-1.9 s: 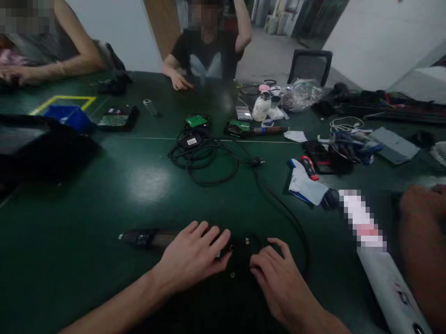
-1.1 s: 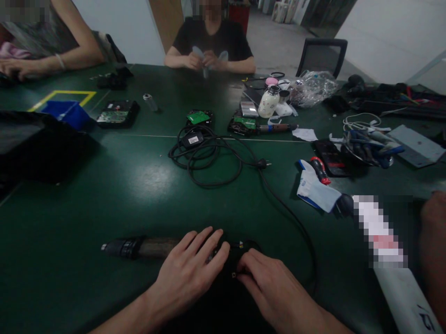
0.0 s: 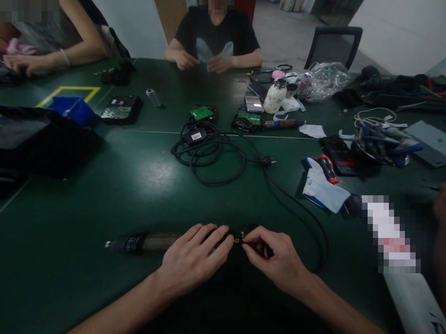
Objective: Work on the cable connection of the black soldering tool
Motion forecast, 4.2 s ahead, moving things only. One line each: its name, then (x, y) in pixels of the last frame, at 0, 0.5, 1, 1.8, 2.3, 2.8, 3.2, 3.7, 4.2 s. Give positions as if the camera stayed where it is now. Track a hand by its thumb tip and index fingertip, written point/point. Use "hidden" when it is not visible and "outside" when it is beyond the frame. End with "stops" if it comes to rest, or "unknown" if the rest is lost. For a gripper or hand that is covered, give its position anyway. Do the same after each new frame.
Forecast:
right hand: (245, 246)/(244, 245) (244, 248)/(243, 246) (242, 249)/(240, 246) (241, 251)/(242, 250) (231, 258)/(237, 250) (244, 252)/(244, 255) (243, 251)/(242, 253) (244, 250)/(242, 252) (241, 255)/(241, 257)

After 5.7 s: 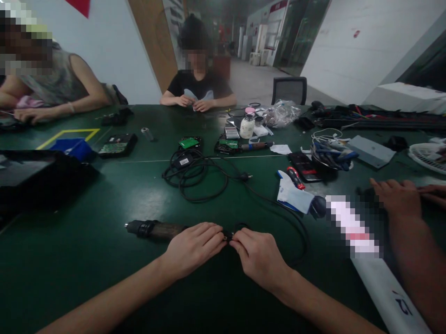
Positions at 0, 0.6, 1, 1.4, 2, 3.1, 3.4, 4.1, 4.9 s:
black soldering tool: (174, 232) (178, 223) (178, 222) (178, 222) (178, 223) (162, 225) (53, 252) (98, 245) (138, 239)
black power cable with plug: (298, 223) (299, 213) (298, 211) (299, 211) (298, 212) (287, 219) (217, 249) (241, 236) (280, 216)
left hand: (223, 244)/(225, 237) (221, 243)/(227, 234) (220, 243)/(226, 235) (219, 244)/(225, 235) (219, 245)/(225, 236) (203, 239)/(210, 237) (127, 232)/(133, 223) unknown
right hand: (235, 241)/(234, 246) (236, 237)/(236, 240) (235, 239)/(233, 238) (235, 239)/(232, 239) (235, 239)/(232, 240) (230, 247)/(224, 239) (246, 243)/(231, 236) (247, 240)/(233, 235) (238, 253)/(231, 251)

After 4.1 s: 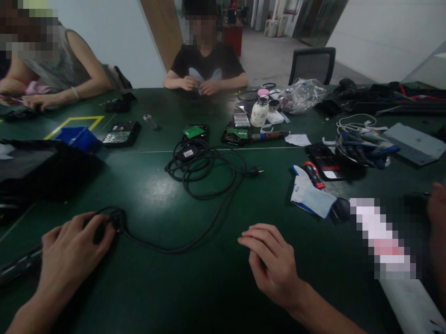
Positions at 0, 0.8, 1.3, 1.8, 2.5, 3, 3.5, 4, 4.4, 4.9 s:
black soldering tool: (94, 248) (137, 242) (136, 235) (178, 238) (180, 236) stops
black power cable with plug: (248, 238) (295, 223) (296, 222) (303, 229) (311, 225) stops
right hand: (254, 247)/(238, 242) (244, 261)/(236, 258) (230, 257)/(228, 254) (249, 251)/(244, 254) (246, 244)/(241, 242) stops

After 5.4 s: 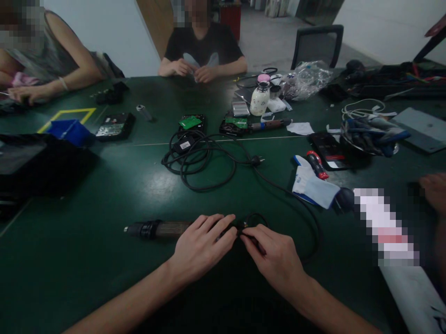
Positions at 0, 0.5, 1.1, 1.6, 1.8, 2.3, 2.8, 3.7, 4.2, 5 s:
black soldering tool: (178, 229) (178, 230) (179, 229) (179, 229) (179, 229) (179, 229) (179, 229) (179, 230) (179, 230) (164, 294)
black power cable with plug: (313, 218) (313, 219) (313, 218) (313, 218) (313, 218) (313, 218) (313, 218) (313, 218) (313, 219) (319, 273)
left hand: (231, 237)/(236, 229) (230, 237)/(235, 229) (230, 237)/(235, 230) (229, 236)/(235, 229) (228, 237)/(236, 230) (228, 237)/(236, 230) (229, 237)/(235, 229) (228, 237)/(236, 230) (227, 237)/(235, 229) (233, 295)/(232, 274)
right hand: (247, 237)/(242, 235) (247, 237)/(241, 235) (247, 237)/(241, 235) (247, 237)/(241, 235) (247, 237)/(241, 235) (247, 237)/(241, 236) (247, 237)/(241, 235) (246, 238)/(241, 235) (246, 237)/(241, 235) (244, 288)/(243, 281)

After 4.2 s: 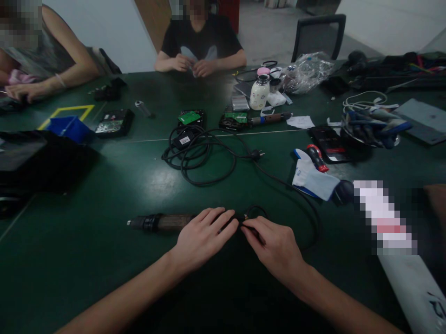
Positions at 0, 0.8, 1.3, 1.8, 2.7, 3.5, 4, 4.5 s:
black soldering tool: (181, 223) (168, 283) (154, 294) (154, 290) (154, 295) (155, 293) (154, 295) (153, 297)
black power cable with plug: (313, 211) (318, 261) (316, 292) (316, 293) (317, 289) (317, 290) (318, 289) (319, 292)
left hand: (228, 229)/(236, 222) (234, 284)/(233, 264) (224, 301)/(225, 284) (224, 299)/(226, 282) (226, 301)/(226, 283) (226, 300)/(228, 284) (225, 303)/(228, 287) (225, 305)/(227, 285)
right hand: (246, 229)/(241, 227) (245, 277)/(244, 271) (236, 299)/(237, 289) (238, 297)/(237, 288) (237, 291)/(238, 284) stops

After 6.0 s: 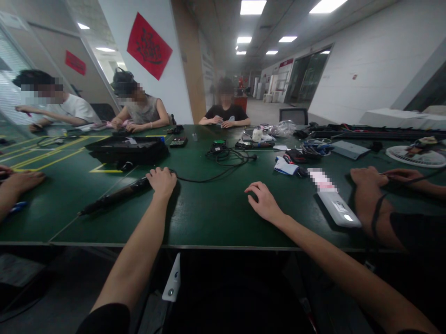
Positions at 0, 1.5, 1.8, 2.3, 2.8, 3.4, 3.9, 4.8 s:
black soldering tool: (127, 193) (200, 183) (204, 191) stops
black power cable with plug: (206, 181) (282, 184) (278, 188) stops
left hand: (172, 173)/(169, 173) (222, 194)/(221, 185) (232, 201)/(229, 194) (237, 199)/(238, 194) stops
right hand: (251, 195)/(246, 193) (250, 196)/(249, 197) (244, 203)/(244, 204) (246, 196)/(244, 196) stops

